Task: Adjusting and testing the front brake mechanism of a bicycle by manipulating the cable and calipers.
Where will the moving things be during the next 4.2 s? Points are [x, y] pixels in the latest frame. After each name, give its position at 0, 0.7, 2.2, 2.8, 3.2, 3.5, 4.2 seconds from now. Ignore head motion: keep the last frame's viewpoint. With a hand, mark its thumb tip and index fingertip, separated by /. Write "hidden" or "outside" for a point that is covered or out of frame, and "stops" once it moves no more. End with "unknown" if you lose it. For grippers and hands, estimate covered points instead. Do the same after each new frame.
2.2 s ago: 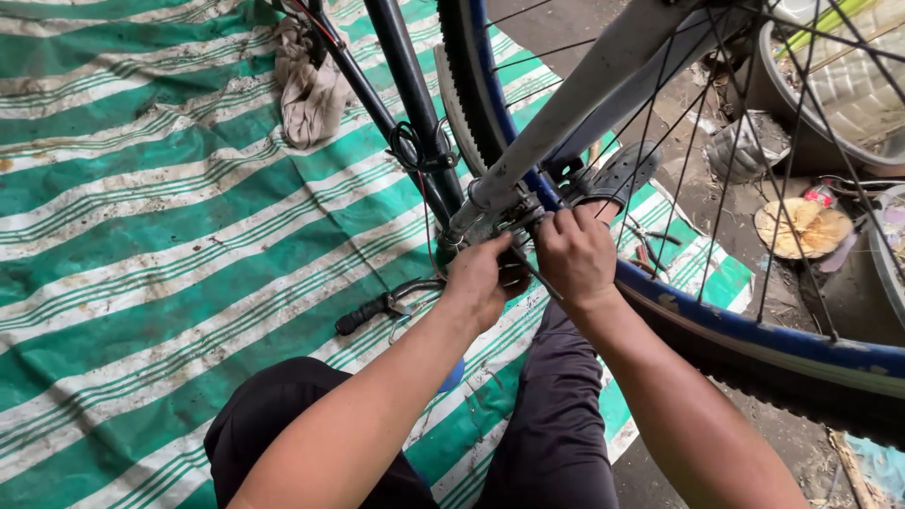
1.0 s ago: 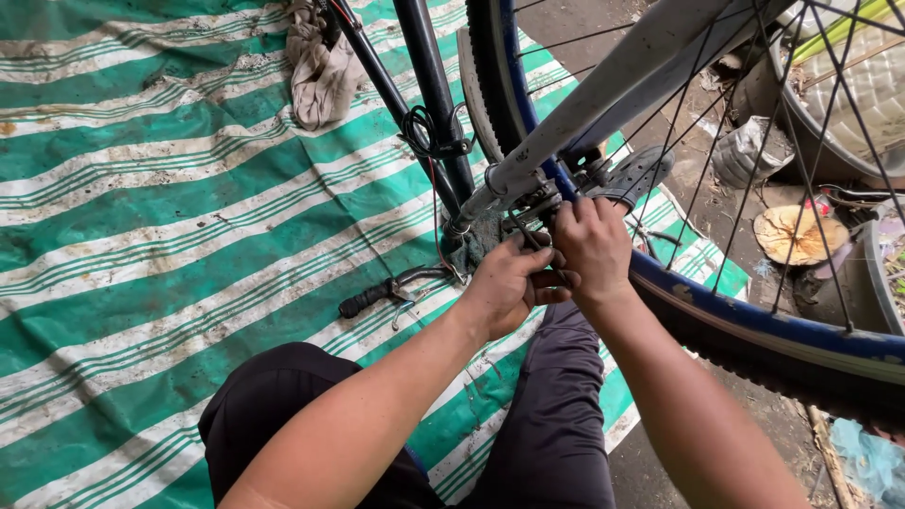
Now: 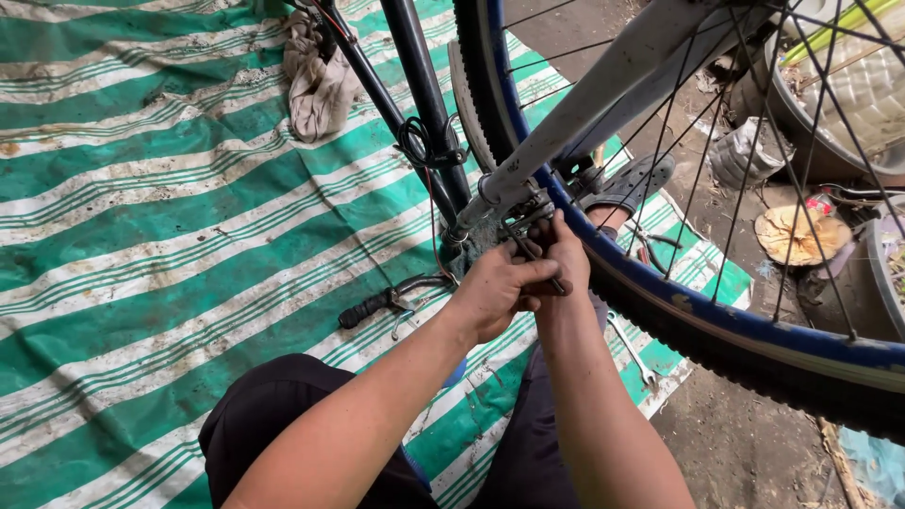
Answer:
black hex key: [540, 263] [530, 253] [528, 259] [525, 254] [524, 260] [528, 263] [518, 252]
left hand: [555, 262]/[543, 256] [578, 282]/[545, 264] [567, 281]/[540, 270] [577, 279]/[543, 264] [568, 298]/[535, 272] [567, 298]/[538, 273] [561, 276]/[536, 269]
right hand: [568, 210]/[546, 226] [568, 224]/[535, 227] [523, 264]/[563, 195] [521, 267]/[551, 200] [524, 261]/[555, 205] [527, 266]/[554, 207] [560, 218]/[538, 233]

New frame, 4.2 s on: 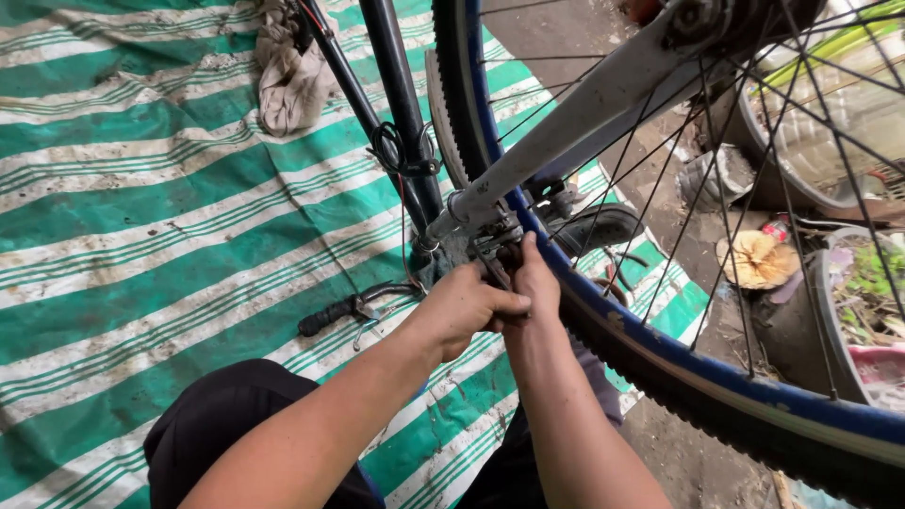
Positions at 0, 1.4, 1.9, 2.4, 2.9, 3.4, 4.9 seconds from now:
black hex key: [491, 270] [501, 262] [502, 264] [498, 266] [499, 263] [497, 260] [470, 236]
metal front brake caliper: [496, 233] [485, 233] [480, 232] [481, 234] [479, 235] [478, 235] [479, 227]
left hand: [534, 298]/[509, 288] [550, 289]/[530, 282] [550, 290]/[527, 277] [543, 305]/[519, 287] [542, 299]/[519, 280] [542, 294]/[517, 275] [440, 240]/[444, 233]
right hand: [534, 232]/[512, 245] [518, 237]/[518, 219] [510, 228]/[520, 222] [514, 246]/[518, 213] [514, 219]/[510, 202] [513, 208]/[510, 206] [517, 235]/[517, 203]

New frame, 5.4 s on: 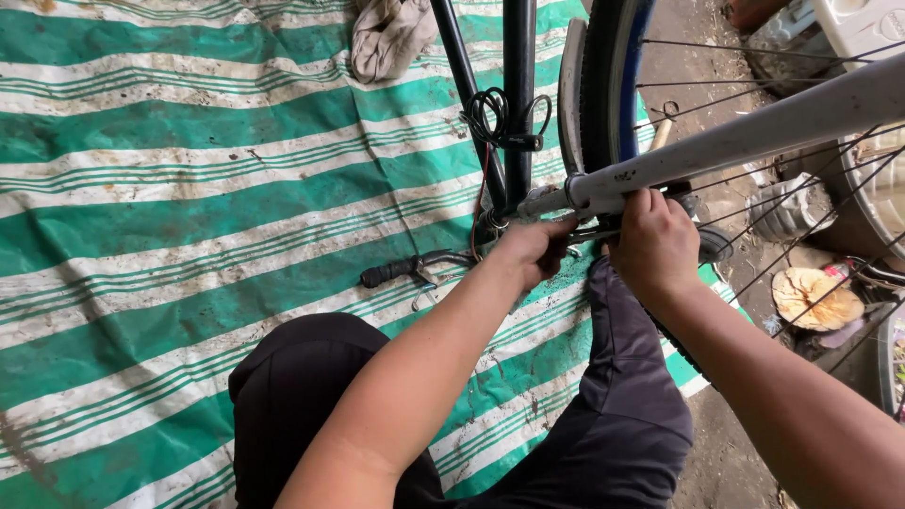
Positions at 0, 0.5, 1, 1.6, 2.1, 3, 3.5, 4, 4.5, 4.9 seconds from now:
black hex key: [566, 222] [556, 164] [550, 168] [527, 168] [524, 165] [530, 174] [542, 147] stops
bicycle front wheel with blue rim: [742, 184] [742, 184] [742, 184] [890, 309] [841, 291] [863, 299] [809, 271] [820, 275] [814, 285] [800, 224]
left hand: [578, 218]/[565, 235] [584, 200]/[557, 177] [563, 180]/[557, 169] [533, 181]/[531, 169] [539, 175]/[516, 159] [528, 183]/[507, 168] [565, 165]/[527, 141] [548, 173]/[541, 156] [555, 172]/[529, 144] [563, 176]/[544, 145]
right hand: [624, 239]/[637, 216] [621, 233]/[633, 215] [503, 370]/[532, 319] [689, 388]/[738, 378] [578, 357]/[599, 333] [675, 425]/[689, 421] [587, 300]/[602, 287] [616, 327]/[634, 319] [580, 334]/[601, 302] [635, 235]/[638, 205]

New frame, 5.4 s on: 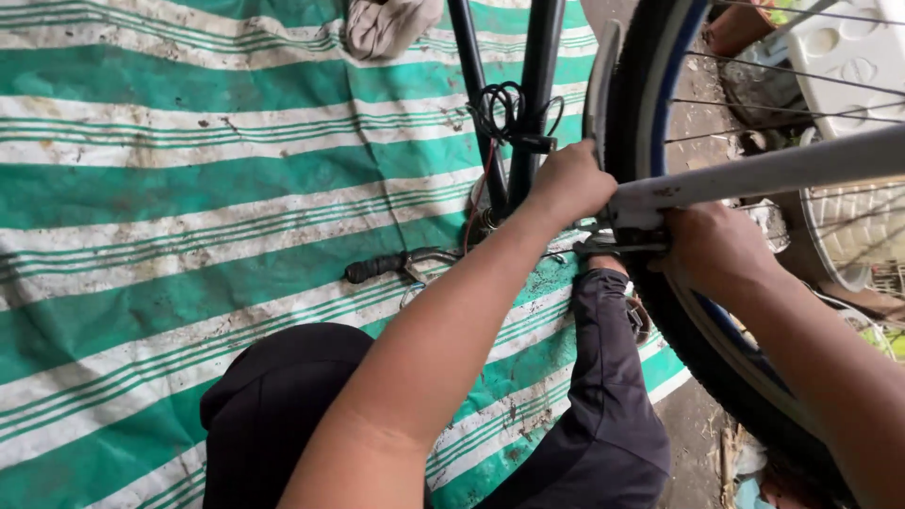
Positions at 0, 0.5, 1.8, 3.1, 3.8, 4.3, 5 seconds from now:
black hex key: [591, 156] [599, 154] [602, 169] [716, 163] [739, 200] stops
bicycle front wheel with blue rim: [764, 212] [763, 253] stops
metal front brake caliper: [626, 243] [627, 241] [627, 241] hidden [648, 239] [667, 235] [667, 235]
left hand: [600, 183]/[596, 171] [598, 185]/[598, 171] [602, 194]/[599, 166] [659, 202]/[704, 142] [679, 202]/[644, 148] [399, 298]/[371, 254] [409, 305]/[368, 253]
right hand: [662, 258]/[664, 221] [666, 261]/[666, 227] [651, 262]/[668, 238] [659, 249]/[669, 241] [687, 241]/[698, 217] [501, 411]/[497, 376] [483, 401]/[478, 375]

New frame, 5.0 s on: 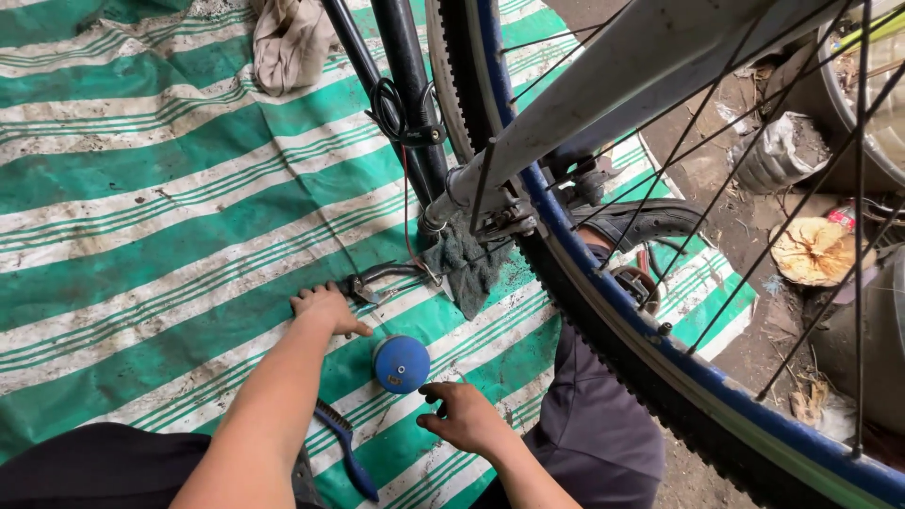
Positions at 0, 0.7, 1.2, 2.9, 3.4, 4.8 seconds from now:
black hex key: [481, 184] [481, 184] [481, 184] [490, 112] [464, 139] hidden
bicycle brake lever: [356, 308] [362, 308] [364, 306] [369, 331] [369, 331] hidden
left hand: [369, 331]/[323, 288] [367, 328]/[330, 299] [334, 296]/[335, 290] [500, 94]/[494, 83] [472, 98]/[481, 102] [527, 86]/[433, 111]
right hand: [423, 423]/[423, 394] [428, 427]/[425, 400] [431, 426]/[429, 402] outside outside/[522, 489] [611, 436]/[587, 391]

